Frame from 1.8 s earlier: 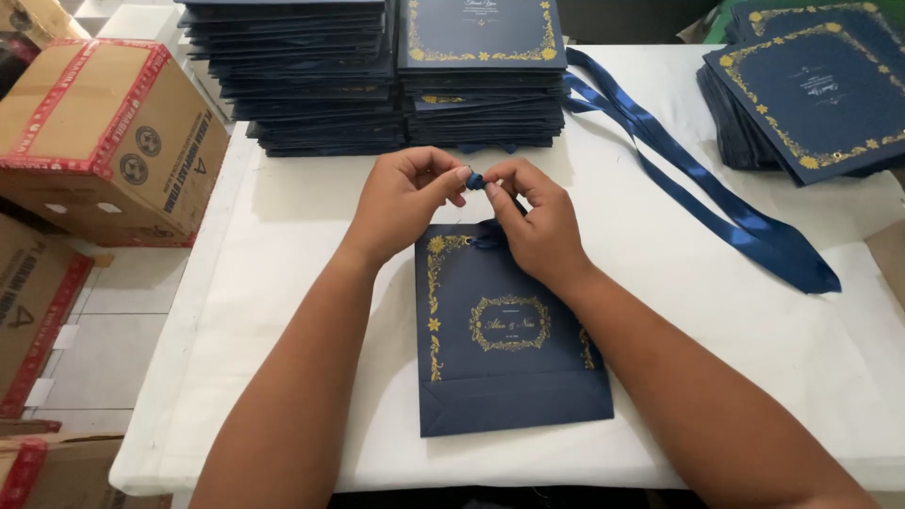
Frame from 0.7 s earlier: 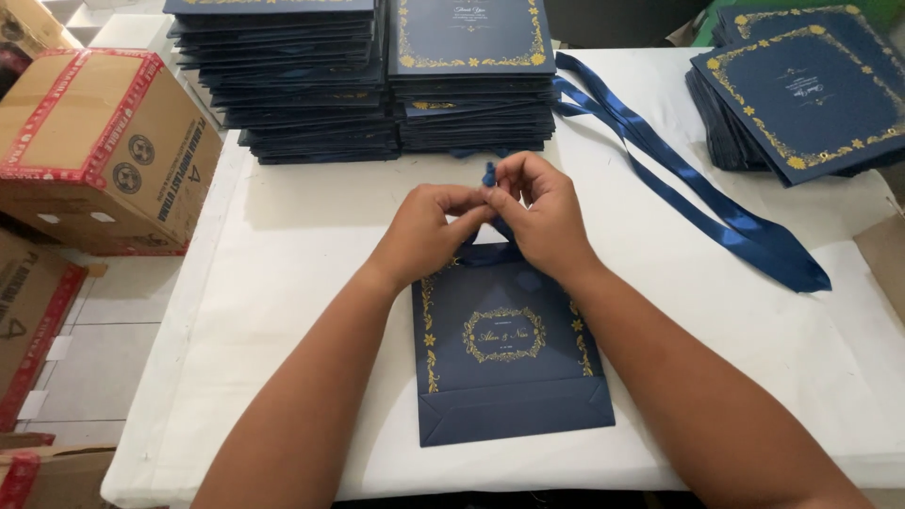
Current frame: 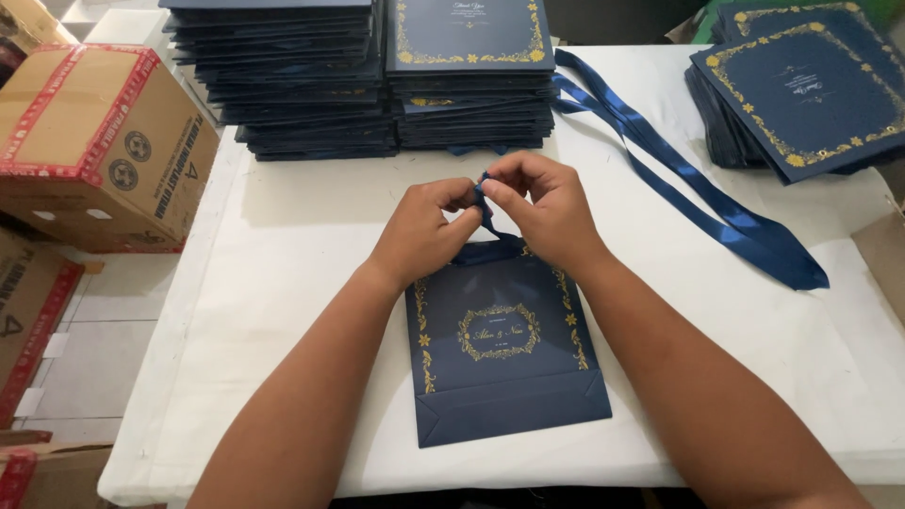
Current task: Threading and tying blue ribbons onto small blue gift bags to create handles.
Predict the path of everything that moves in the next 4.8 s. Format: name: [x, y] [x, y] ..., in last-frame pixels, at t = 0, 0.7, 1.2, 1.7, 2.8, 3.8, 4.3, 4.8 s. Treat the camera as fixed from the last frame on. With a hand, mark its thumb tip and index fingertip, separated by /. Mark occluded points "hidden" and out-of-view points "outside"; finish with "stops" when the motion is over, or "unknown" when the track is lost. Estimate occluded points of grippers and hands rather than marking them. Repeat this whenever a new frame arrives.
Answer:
navy gift bag with gold border: [502, 339] [503, 341] [503, 340] [502, 341] [540, 344] [648, 503] outside outside
blue satin ribbon: [486, 215] [489, 219] [486, 221] [489, 221] [606, 174] [617, 489] outside [564, 499]
left hand: [478, 211]/[482, 213] [487, 199]/[489, 210] [484, 200]/[491, 207] [488, 206]/[498, 206] [486, 280]/[494, 266] outside outside [485, 406]/[513, 326]
right hand: [486, 183]/[484, 180] [471, 207]/[484, 168] [482, 196]/[489, 187] [487, 196]/[492, 187] [667, 105]/[716, 83] outside/[624, 446] outside [811, 474]/[665, 348]

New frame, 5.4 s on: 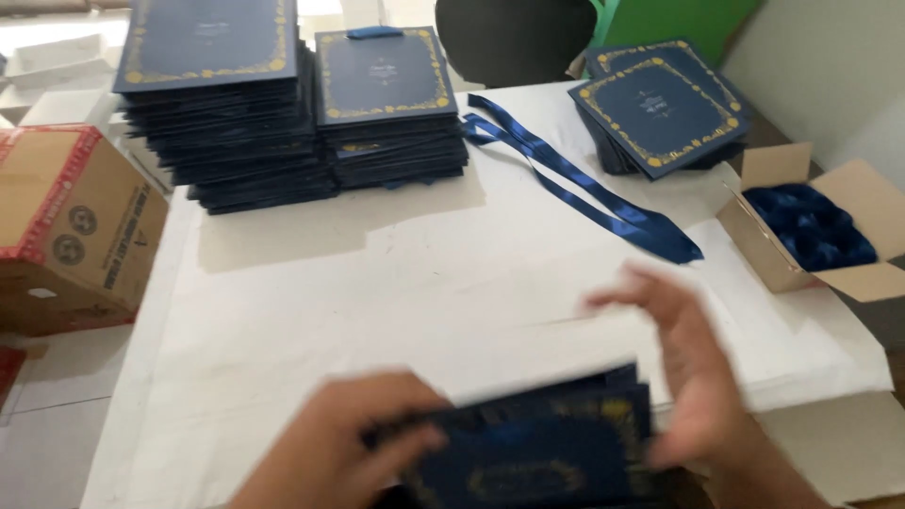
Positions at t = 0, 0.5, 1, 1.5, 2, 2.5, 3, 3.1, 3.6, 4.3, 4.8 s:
navy gift bag with gold border: [523, 450] [520, 71] [362, 66] [372, 96] [373, 76] [385, 67] stops
blue satin ribbon: [436, 197] [410, 73] [373, 30] stops
navy gift bag with gold border: [656, 110] [656, 110] [656, 110] [656, 110] [656, 110] [655, 106] [491, 300] [481, 339] [457, 323] stops
blue satin ribbon: hidden hidden hidden hidden hidden hidden hidden hidden [592, 182] [541, 200] [533, 186]
left hand: [442, 434]/[453, 421] [399, 192]/[376, 165] [443, 238]/[444, 226] [451, 247]/[451, 239] [451, 248]/[451, 239] [449, 250]/[450, 236] [339, 191]/[363, 224] [422, 245]/[413, 237] [450, 356]/[475, 297] [419, 236]/[411, 257] [444, 247]/[443, 266]
right hand: [656, 467]/[632, 277] [548, 140]/[550, 106] [387, 103]/[384, 73] [339, 99]/[355, 71] [343, 72]/[354, 41] [628, 176]/[659, 111] [555, 270]/[535, 262] [519, 307]/[505, 287] [585, 188]/[587, 190] [602, 192]/[609, 186] [444, 249]/[431, 225]

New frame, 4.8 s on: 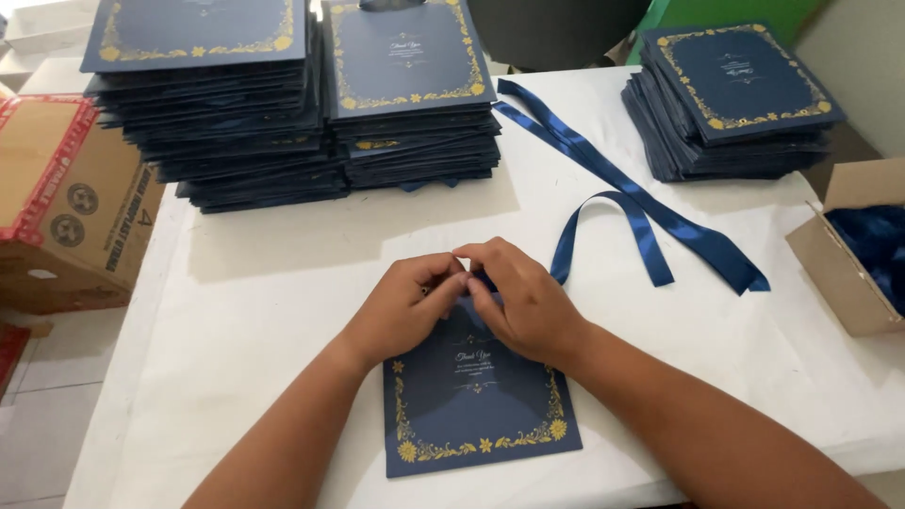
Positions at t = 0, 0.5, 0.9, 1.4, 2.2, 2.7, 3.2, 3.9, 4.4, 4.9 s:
blue satin ribbon: [580, 212] [580, 213] [576, 224] [571, 222] [562, 230] [562, 228] [562, 226] [566, 230] [587, 244] [590, 241]
left hand: [468, 277]/[465, 300] [464, 264]/[461, 290] [472, 277]/[468, 246] [459, 265]/[466, 229] [468, 267]/[471, 253] [470, 272]/[474, 262] [469, 275]/[470, 263] [458, 283]/[469, 276] [461, 279]/[470, 262] [472, 274]/[475, 274]
right hand: [469, 283]/[454, 252] [464, 289]/[464, 269] [480, 277]/[479, 267] [474, 279]/[473, 263] [479, 268]/[477, 273] [482, 269]/[479, 271] [485, 273]/[483, 266] [471, 281]/[480, 287] [479, 267]/[478, 273] [476, 266]/[474, 269]

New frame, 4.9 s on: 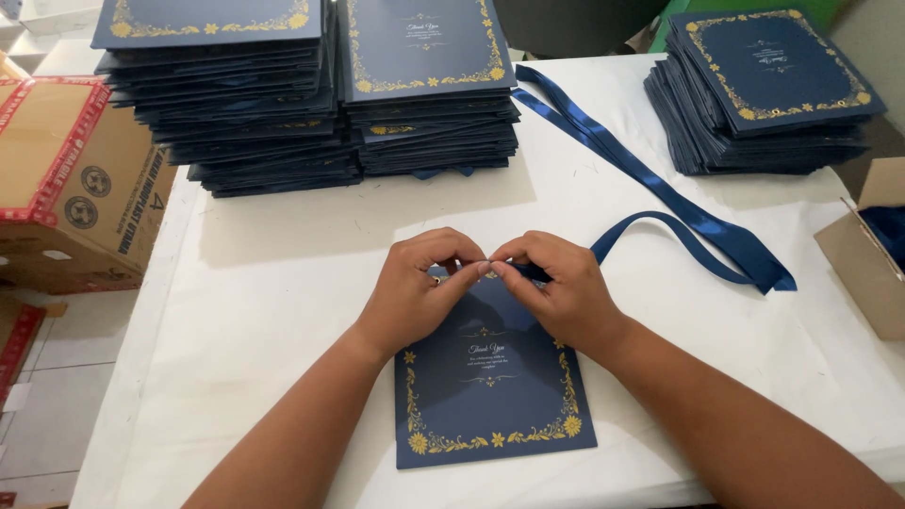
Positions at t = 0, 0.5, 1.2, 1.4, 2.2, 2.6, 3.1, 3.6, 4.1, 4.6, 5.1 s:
navy gift bag with gold border: [489, 358] [490, 358] [481, 408] stops
blue satin ribbon: [614, 233] [624, 227] [615, 241] [614, 241] [612, 245] [610, 246] [608, 246] [605, 248] [569, 298] [564, 296] [521, 303]
left hand: [489, 265]/[492, 265] [498, 301]/[483, 259] [459, 308]/[457, 307] [459, 304]/[460, 301] [449, 301]/[462, 303] [464, 309]/[473, 294] [463, 311]/[474, 292] [453, 295]/[465, 271] [411, 234]/[423, 203] [433, 303]/[447, 290] [429, 274]/[439, 246]
right hand: [493, 256]/[491, 259] [511, 247]/[510, 252] [487, 295]/[493, 302] [485, 299]/[494, 303] [480, 306]/[493, 306] [482, 309]/[492, 307] [480, 307]/[491, 304] [470, 321]/[481, 297] [497, 312]/[465, 282] [471, 329]/[472, 274] [501, 319]/[493, 275]

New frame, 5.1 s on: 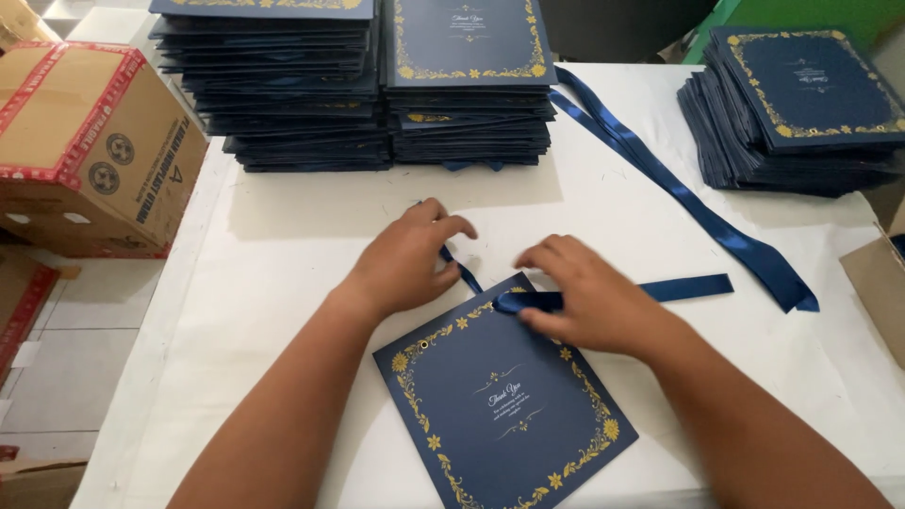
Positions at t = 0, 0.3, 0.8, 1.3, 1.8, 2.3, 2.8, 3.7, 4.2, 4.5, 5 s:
navy gift bag with gold border: [505, 396] [504, 393] [509, 395] [512, 397] [548, 406] [581, 411] stops
blue satin ribbon: [544, 300] [517, 275] [478, 253] [445, 253] [452, 228] [510, 269] [535, 255] [554, 258] [551, 269] stops
left hand: [455, 263]/[467, 237] [531, 302]/[511, 282] [410, 156]/[435, 168] [437, 170]/[455, 178] [385, 146]/[391, 141] [557, 279]/[546, 264] [523, 242]/[516, 200] [516, 254]/[521, 245] [516, 256]/[524, 245] stops
right hand: [524, 314]/[518, 271] [528, 259]/[524, 259] [486, 291]/[490, 246] [469, 321]/[465, 324] [520, 339]/[510, 276] [515, 284]/[507, 222] [530, 260]/[529, 237] [527, 265]/[538, 215] [527, 259]/[526, 258] [530, 257]/[529, 264] [526, 268]/[529, 266]

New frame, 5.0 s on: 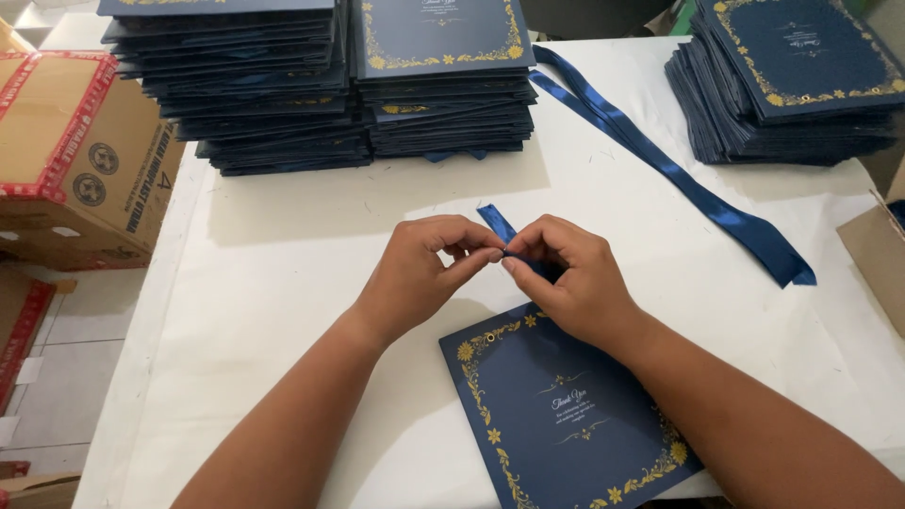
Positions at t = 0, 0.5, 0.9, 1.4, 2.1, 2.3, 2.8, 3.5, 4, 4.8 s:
navy gift bag with gold border: [570, 404] [570, 404] [570, 404] [570, 404] [571, 404] [572, 406] [569, 403] [559, 398] [553, 396] [536, 393]
blue satin ribbon: [534, 262] [527, 257] [524, 252] [535, 256] [556, 267] [563, 274] [564, 276] [566, 267] [563, 271] [498, 314]
left hand: [499, 253]/[507, 242] [489, 258]/[498, 249] [494, 262]/[500, 249] [500, 262]/[503, 241] [477, 326]/[470, 327] [491, 327]/[482, 334] [491, 322]/[480, 331] [465, 300]/[478, 313] [471, 323]/[487, 315] [425, 268]/[388, 286]
right hand: [508, 260]/[511, 257] [512, 253]/[504, 252] [509, 246]/[505, 251] [510, 247]/[509, 248] [512, 328]/[508, 327] [509, 335]/[517, 343] [506, 332]/[520, 343] [498, 326]/[505, 327] [492, 330]/[497, 331] [521, 231]/[530, 244]

